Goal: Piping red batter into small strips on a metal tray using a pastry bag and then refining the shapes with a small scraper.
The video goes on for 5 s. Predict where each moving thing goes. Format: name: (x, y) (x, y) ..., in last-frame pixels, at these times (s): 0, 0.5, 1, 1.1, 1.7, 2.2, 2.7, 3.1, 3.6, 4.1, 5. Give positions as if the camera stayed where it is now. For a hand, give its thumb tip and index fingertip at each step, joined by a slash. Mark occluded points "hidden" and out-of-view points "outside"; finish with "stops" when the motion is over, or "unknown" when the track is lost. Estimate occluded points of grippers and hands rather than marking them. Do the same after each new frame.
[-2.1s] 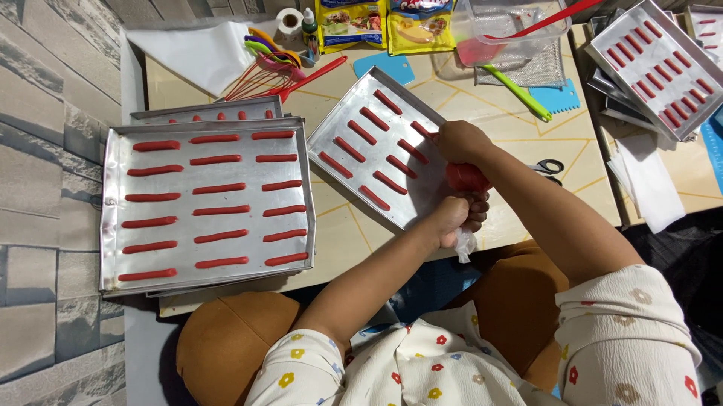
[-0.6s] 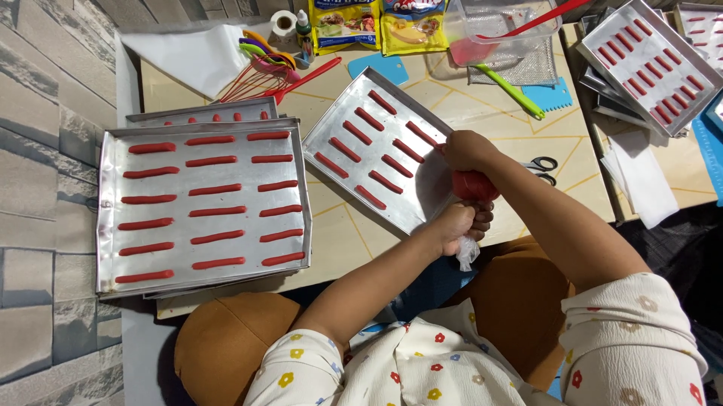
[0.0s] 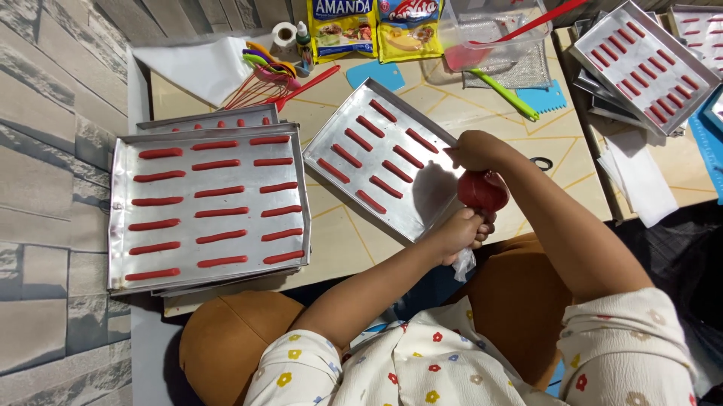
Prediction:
piping bag of red batter: (480, 188) (441, 147) (365, 183) (357, 182) (361, 182) (382, 168) (388, 170) (393, 187) (398, 183) (402, 188) (405, 184)
metal tray partly filled with red strips: (384, 159) (387, 161) (383, 160) (389, 153) (424, 129) stops
left hand: (484, 221)/(483, 219) (441, 179)/(451, 195) (362, 206)/(372, 225) (356, 204)/(366, 224) (373, 212)/(369, 231) (380, 220)/(376, 228) (383, 224)/(381, 233) (390, 237)/(387, 248) (388, 239)/(380, 253) stops
right hand: (451, 157)/(452, 166) (458, 107)/(442, 117) (444, 129)/(439, 126) (450, 123)/(445, 119) (414, 128)/(426, 128) (369, 198)/(367, 174) (376, 201)/(373, 175) (378, 204)/(372, 175) (381, 194)/(382, 178) (381, 196)/(380, 174) (376, 184)/(386, 178)

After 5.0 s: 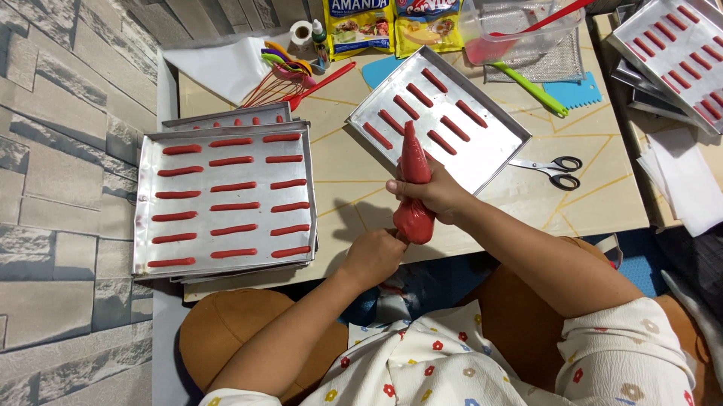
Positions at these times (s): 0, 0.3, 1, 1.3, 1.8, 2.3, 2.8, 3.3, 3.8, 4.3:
piping bag of red batter: (415, 186) (416, 194) (424, 176) (411, 173) (399, 177) (400, 179) (400, 180) (408, 163) (402, 162) (387, 182)
left hand: (403, 243)/(393, 256) (409, 249)/(397, 264) (409, 226)/(404, 241) (396, 214)/(393, 241) (395, 232)/(400, 242) (402, 230)/(403, 247) (401, 238)/(408, 250) (388, 213)/(398, 219) (392, 224)/(392, 240) (399, 225)/(399, 241)
right hand: (383, 186)/(394, 179) (383, 185)/(392, 180) (422, 134)/(411, 146) (389, 202)/(386, 151) (371, 217)/(373, 175) (377, 220)/(375, 194) (379, 208)/(384, 193) (388, 178)/(394, 154) (382, 218)/(386, 158) (365, 226)/(369, 194)

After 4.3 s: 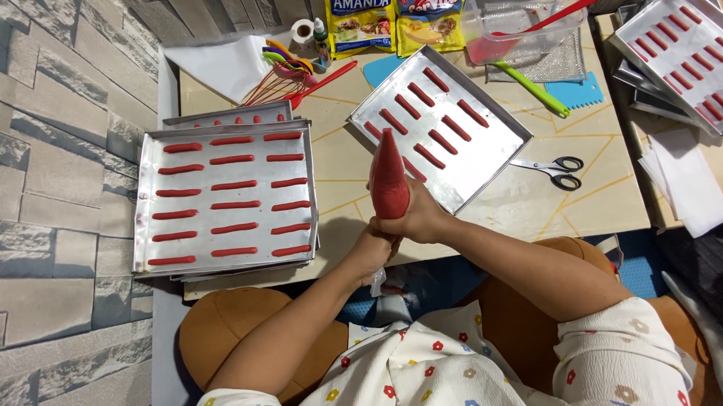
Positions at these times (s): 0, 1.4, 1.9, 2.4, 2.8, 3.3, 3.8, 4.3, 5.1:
piping bag of red batter: (389, 180) (393, 159) (391, 153) (332, 163) (324, 157) (334, 162) (327, 151) (324, 161) (324, 160)
left hand: (400, 224)/(400, 239) (397, 223)/(403, 236) (396, 225)/(401, 217) (346, 160)/(335, 145) (329, 144)/(310, 134) (341, 150)/(330, 133) (348, 150)/(315, 133) (364, 161)/(312, 146) (345, 155)/(309, 128)
right hand: (366, 224)/(370, 192) (364, 210)/(381, 196) (371, 201)/(381, 180) (359, 217)/(363, 155) (390, 187)/(384, 159) (377, 211)/(385, 214) (377, 194)/(386, 162) (382, 205)/(385, 206) (380, 196)/(386, 216)

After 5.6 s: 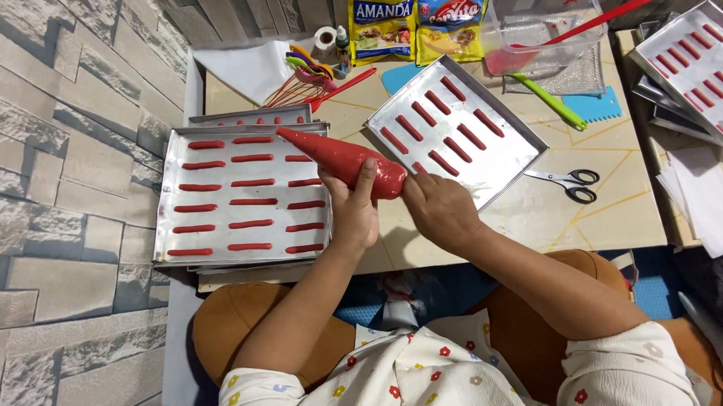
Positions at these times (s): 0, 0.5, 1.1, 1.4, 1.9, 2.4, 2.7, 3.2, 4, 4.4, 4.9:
piping bag of red batter: (350, 161) (357, 168) (362, 161) (361, 161) (367, 164) (360, 156) (358, 159) (362, 159) (362, 156) (363, 160) (365, 152)
left hand: (375, 155)/(325, 147) (391, 169)/(341, 152) (371, 162)/(352, 140) (375, 159)/(344, 148) (382, 165)/(357, 153) (372, 163)/(349, 145) (390, 165)/(334, 149) (396, 179)/(359, 147) (381, 161)/(344, 146) (391, 174)/(349, 150) (383, 164)/(352, 146)
right hand: (403, 190)/(408, 185) (387, 221)/(399, 221) (406, 188)/(417, 208) (405, 190)/(414, 173) (388, 209)/(406, 216) (385, 196)/(386, 201) (411, 191)/(404, 174) (388, 198)/(395, 211) (405, 187)/(408, 182) (400, 188)/(395, 200) (405, 187)/(409, 177)

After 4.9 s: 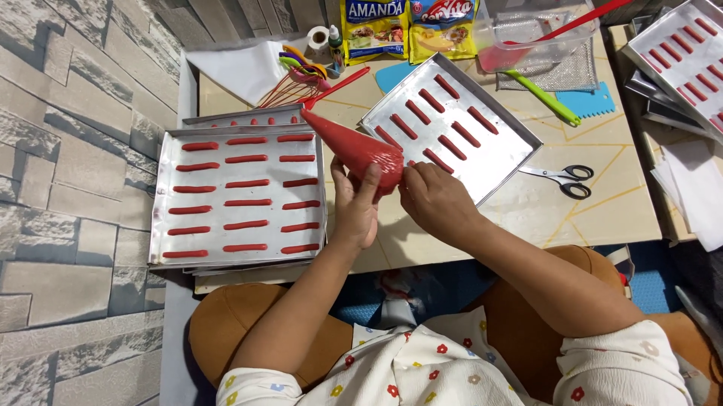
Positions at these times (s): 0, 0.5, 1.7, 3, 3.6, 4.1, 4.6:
piping bag of red batter: (360, 152) (354, 172) (349, 164) (344, 165) (316, 179) (307, 180) (302, 175)
metal tray partly filled with red strips: (450, 135) (450, 135) (450, 135) (446, 138) (451, 151) (431, 189) (441, 183)
left hand: (378, 164)/(347, 146) (386, 173)/(348, 154) (370, 167)/(349, 150) (399, 204)/(351, 151) (368, 229)/(338, 159) (344, 236)/(339, 166) (337, 227)/(341, 166)
right hand: (401, 186)/(405, 176) (386, 198)/(397, 206) (390, 179)/(398, 204) (522, 120)/(523, 115) (538, 134)/(525, 125) (458, 110)/(451, 110) (370, 130)/(369, 138)

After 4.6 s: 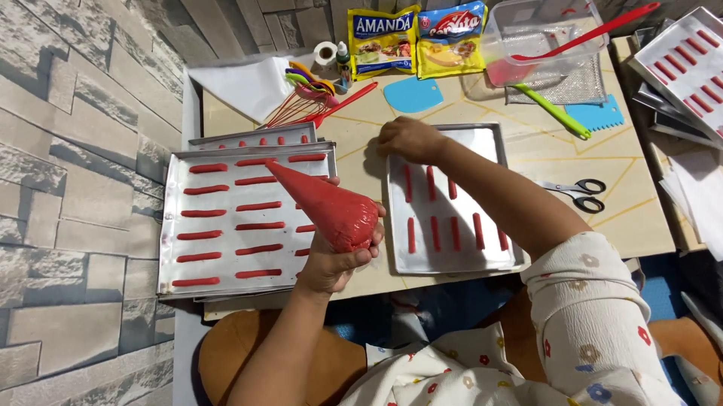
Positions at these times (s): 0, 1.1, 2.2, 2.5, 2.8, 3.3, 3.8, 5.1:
piping bag of red batter: (333, 210) (364, 215) (460, 235) (468, 240) (452, 235) (442, 231) (438, 231) (451, 237)
left hand: (372, 264)/(372, 198) (410, 263)/(371, 199) (458, 281)/(449, 265) (480, 281)/(483, 282) (465, 248)/(466, 251) (444, 226)/(466, 240) (452, 234)/(459, 242) (464, 243)/(466, 249)
right hand: (383, 147)/(381, 155) (410, 207)/(402, 207) (439, 226)/(438, 209) (449, 227)/(449, 212) (416, 211)/(429, 219) (399, 212)/(414, 217) (396, 210)/(411, 215) (412, 212)/(421, 219)

